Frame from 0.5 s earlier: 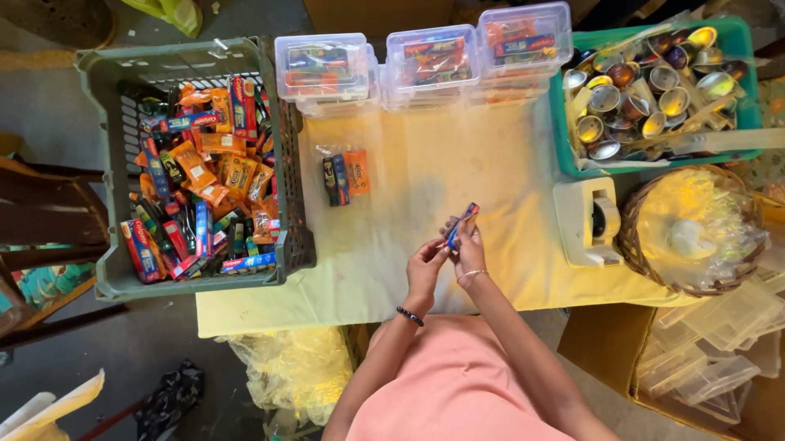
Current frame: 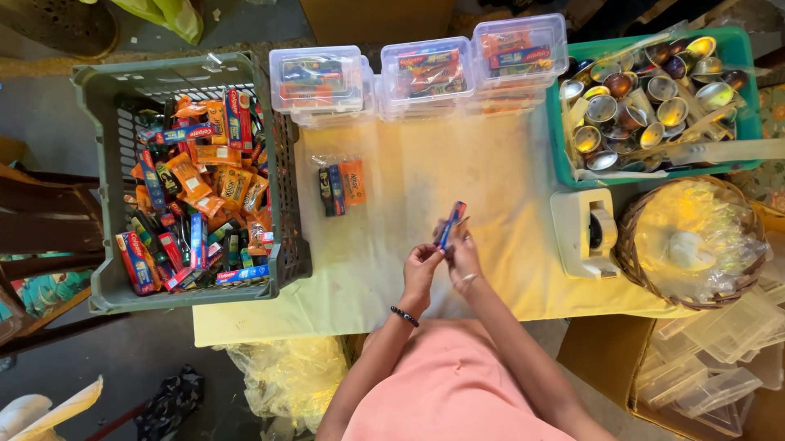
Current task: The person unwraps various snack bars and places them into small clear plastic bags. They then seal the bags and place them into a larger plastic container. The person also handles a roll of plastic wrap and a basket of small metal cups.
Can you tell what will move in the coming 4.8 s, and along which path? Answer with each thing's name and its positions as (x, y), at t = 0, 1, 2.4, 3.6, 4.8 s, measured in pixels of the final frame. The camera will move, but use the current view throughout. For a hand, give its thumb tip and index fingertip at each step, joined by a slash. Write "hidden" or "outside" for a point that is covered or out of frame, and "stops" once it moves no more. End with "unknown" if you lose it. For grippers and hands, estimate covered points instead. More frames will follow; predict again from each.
blue and red toothpaste box: (450, 225) (450, 225) (444, 245) (469, 265) (438, 250)
small crumpled whitish wad: hidden (472, 221) (451, 245) (454, 249) (445, 250)
right hand: (455, 223)/(450, 217) (464, 221)/(465, 212) (448, 253)/(450, 239) (447, 273)/(434, 241) (439, 251)/(432, 218)

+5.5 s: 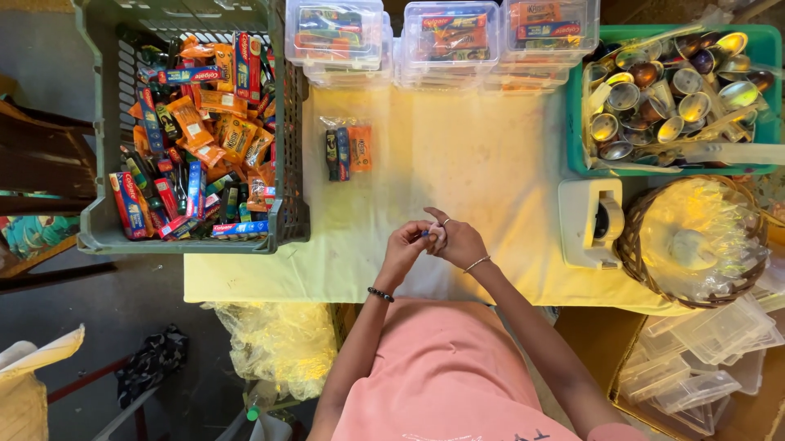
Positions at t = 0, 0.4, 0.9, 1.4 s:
blue and red toothpaste box: (426, 234) (420, 236) (425, 228) (430, 200)
small crumpled whitish wad: (437, 235) (432, 234) (435, 231) (482, 206)
left hand: (434, 233)/(436, 228) (429, 236)/(430, 226) (428, 232)/(432, 219) (418, 219)/(416, 209)
right hand: (428, 250)/(427, 208) (424, 250)/(422, 214) (424, 239)/(425, 212) (469, 210)/(471, 197)

